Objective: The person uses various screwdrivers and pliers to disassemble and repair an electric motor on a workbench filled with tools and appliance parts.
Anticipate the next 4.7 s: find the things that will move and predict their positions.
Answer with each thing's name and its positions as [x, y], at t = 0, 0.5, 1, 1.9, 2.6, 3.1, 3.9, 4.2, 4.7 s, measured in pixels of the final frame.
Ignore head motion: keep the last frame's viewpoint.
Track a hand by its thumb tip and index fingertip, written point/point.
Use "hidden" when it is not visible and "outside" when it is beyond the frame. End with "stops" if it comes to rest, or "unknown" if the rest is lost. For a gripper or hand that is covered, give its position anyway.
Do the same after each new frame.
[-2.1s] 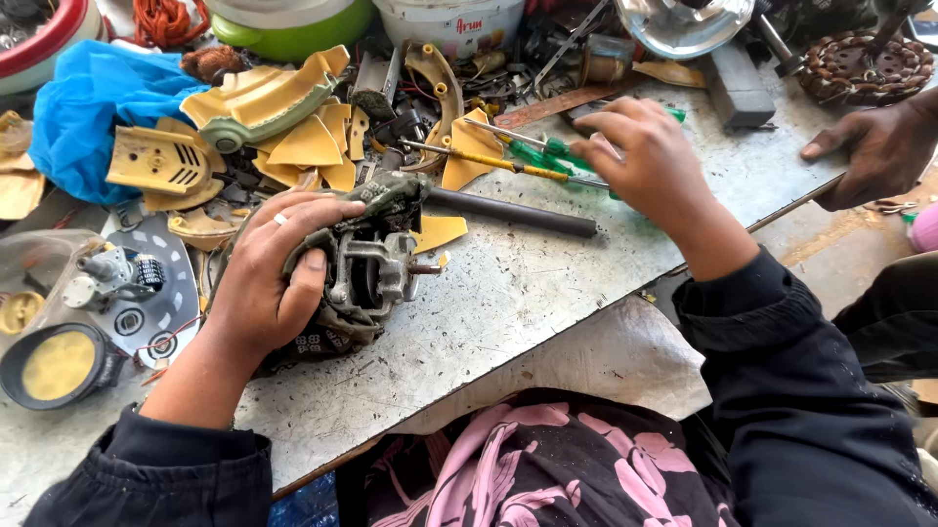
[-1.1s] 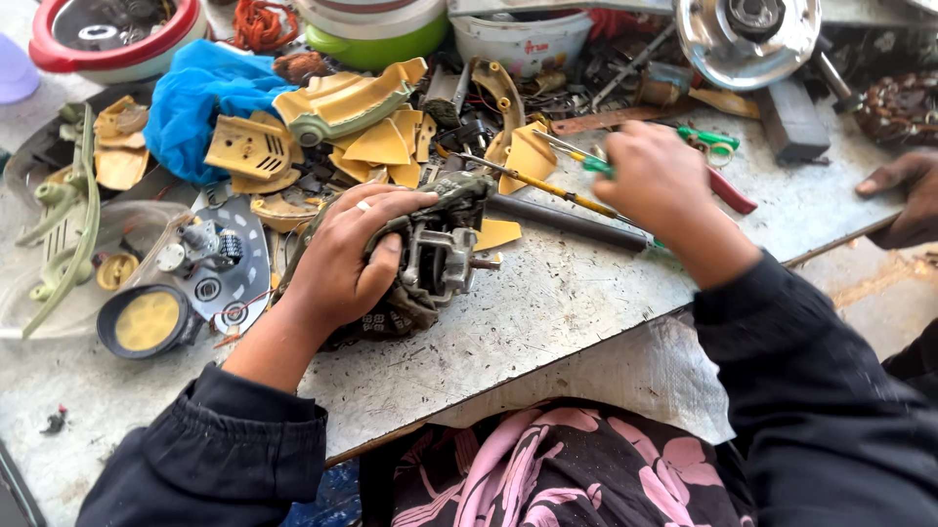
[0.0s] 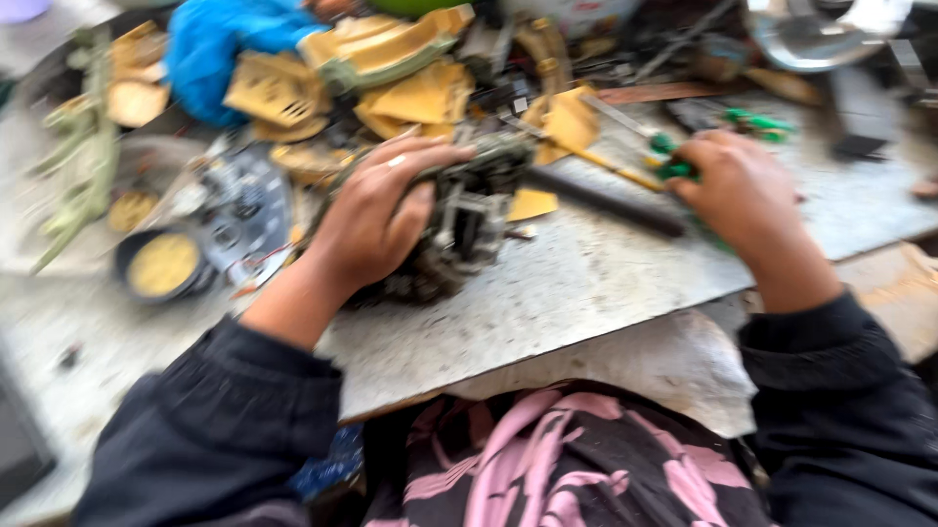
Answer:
metal electric motor: [462, 220] [461, 224] [468, 228] [469, 226] [473, 228] [478, 230] stops
dark olive patterned cloth: [432, 234] [426, 221] [435, 225] [439, 217] [446, 217] [450, 214] stops
small green screwdriver with yellow collar: [677, 168] [696, 148] [544, 279] [545, 282] [545, 267] [510, 262] [560, 254] [551, 275] [564, 268]
left hand: [421, 191]/[459, 150] [430, 194]/[466, 149] [453, 320]/[468, 147] [459, 308]/[459, 146] [472, 304]/[459, 162] [480, 296]/[458, 171] [481, 289]/[453, 167] stops
right hand: [669, 184]/[682, 160] [676, 163]/[692, 154] [560, 291]/[532, 276] [564, 301]/[538, 274] [557, 281]/[524, 259] [547, 298]/[504, 248] [583, 269]/[512, 230] [566, 299]/[532, 252] [625, 308]/[518, 260]

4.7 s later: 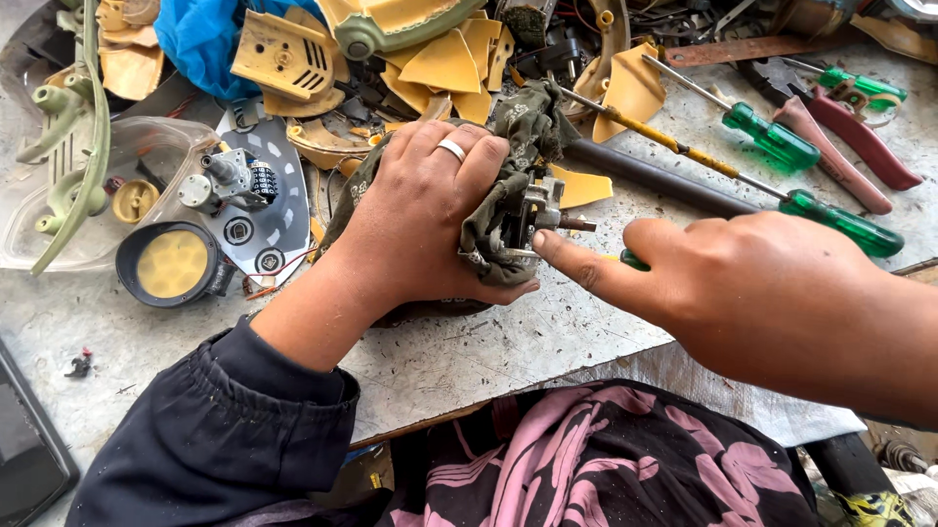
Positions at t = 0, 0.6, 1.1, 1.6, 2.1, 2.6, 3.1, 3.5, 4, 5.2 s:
metal electric motor: [528, 209] [508, 204] [527, 192] [528, 193] [525, 195] [527, 193] [524, 212] [521, 219] stops
dark olive patterned cloth: [495, 193] [474, 190] [498, 170] [498, 173] [496, 183] [496, 179] [479, 191] [437, 188] [443, 184] [408, 194]
small green screwdriver with yellow collar: [623, 259] [619, 279] [615, 260] [609, 251] [595, 238] [592, 233] [698, 191] [655, 210] [652, 209] [676, 214]
left hand: [530, 287]/[499, 146] [517, 277]/[488, 144] [533, 266]/[504, 126] [530, 268]/[501, 125] [533, 268]/[500, 136] [531, 266]/[503, 132] [479, 260]/[521, 208] [385, 185]/[347, 184] [427, 259]/[438, 237] [373, 169]/[362, 167]
right hand: [693, 305]/[568, 250] [632, 316]/[591, 265] [632, 267]/[597, 254] [622, 255]/[580, 242] [611, 280]/[573, 228] [627, 274]/[579, 214] [682, 214]/[688, 167] [674, 199]/[680, 176] [658, 213]/[667, 185] [677, 201]/[679, 184]

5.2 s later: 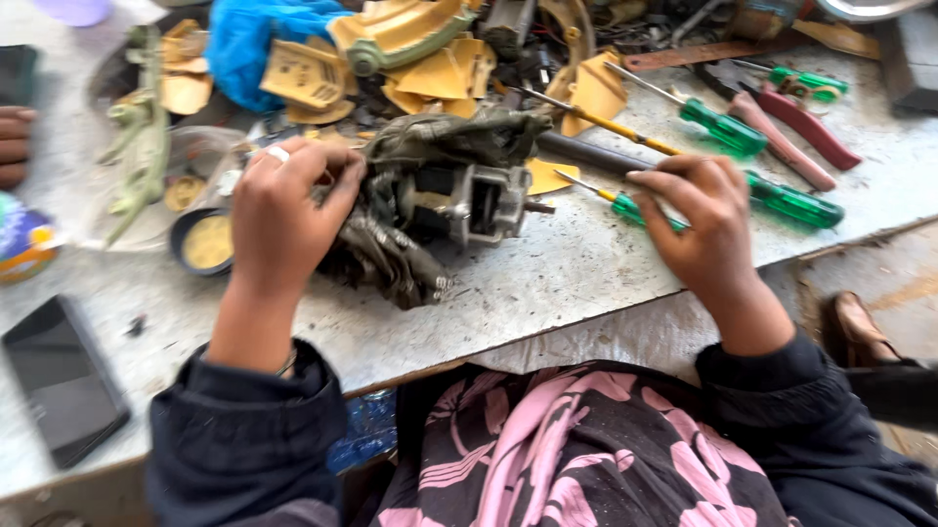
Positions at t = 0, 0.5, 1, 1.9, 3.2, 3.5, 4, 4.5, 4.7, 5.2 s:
metal electric motor: [466, 202] [466, 202] [455, 175] [452, 168] [443, 208] [407, 189] [426, 212] [453, 229] [443, 223] [430, 219]
dark olive patterned cloth: [393, 190] [393, 199] [448, 332] stops
pink and red handled pliers: [774, 120] [780, 112] [777, 110] [911, 70] [597, 351] [596, 346] [562, 352] [557, 368] [556, 370] [549, 370]
left hand: [358, 166]/[349, 165] [397, 198]/[371, 148] [500, 216]/[544, 155] [449, 158]/[390, 102] [463, 257]/[382, 169] [385, 233]/[356, 197] [395, 246]/[373, 211] [468, 292]/[403, 199] [460, 260]/[400, 181] [425, 230]/[382, 180]
right hand: [641, 197]/[640, 181] [795, 120]/[803, 95] [753, 111]/[798, 107] [875, 89]/[855, 67] [590, 362]/[562, 333] [583, 357]/[554, 334] [557, 361]/[529, 334] [564, 324]/[527, 384] [612, 307]/[519, 344] [563, 394]/[518, 358]

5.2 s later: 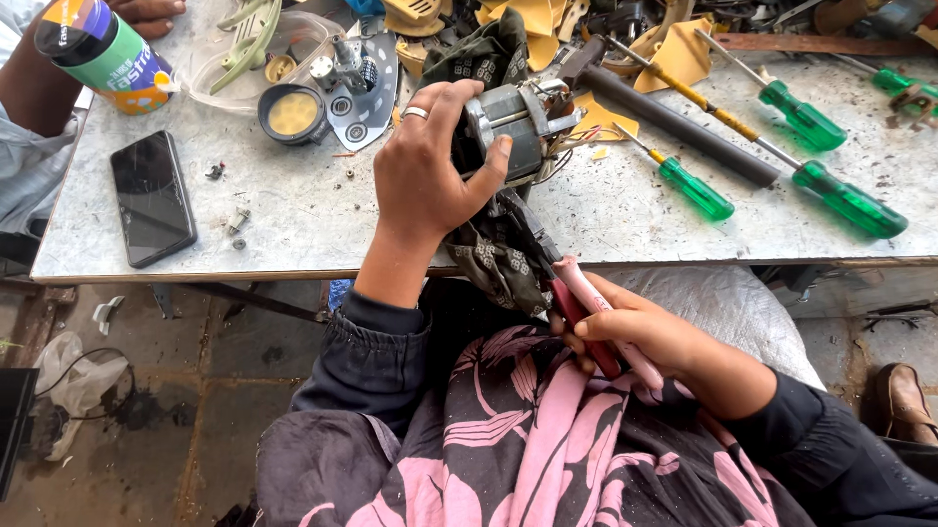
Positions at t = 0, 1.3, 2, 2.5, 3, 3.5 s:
metal electric motor: [506, 132] [527, 121] [512, 132] stops
pink and red handled pliers: [579, 293] [590, 291] [588, 291] [589, 304] [600, 296] [602, 309]
long pale green plastic part: [252, 35] [252, 35] outside [349, 1] stops
left hand: [499, 138]/[472, 84] [496, 118]/[455, 56] outside outside [310, 28]/[279, 6] outside
right hand: [587, 328]/[553, 293] [595, 328]/[567, 279] [598, 334]/[577, 288] [597, 337]/[584, 291] [584, 297]/[558, 278] [607, 338]/[586, 297]

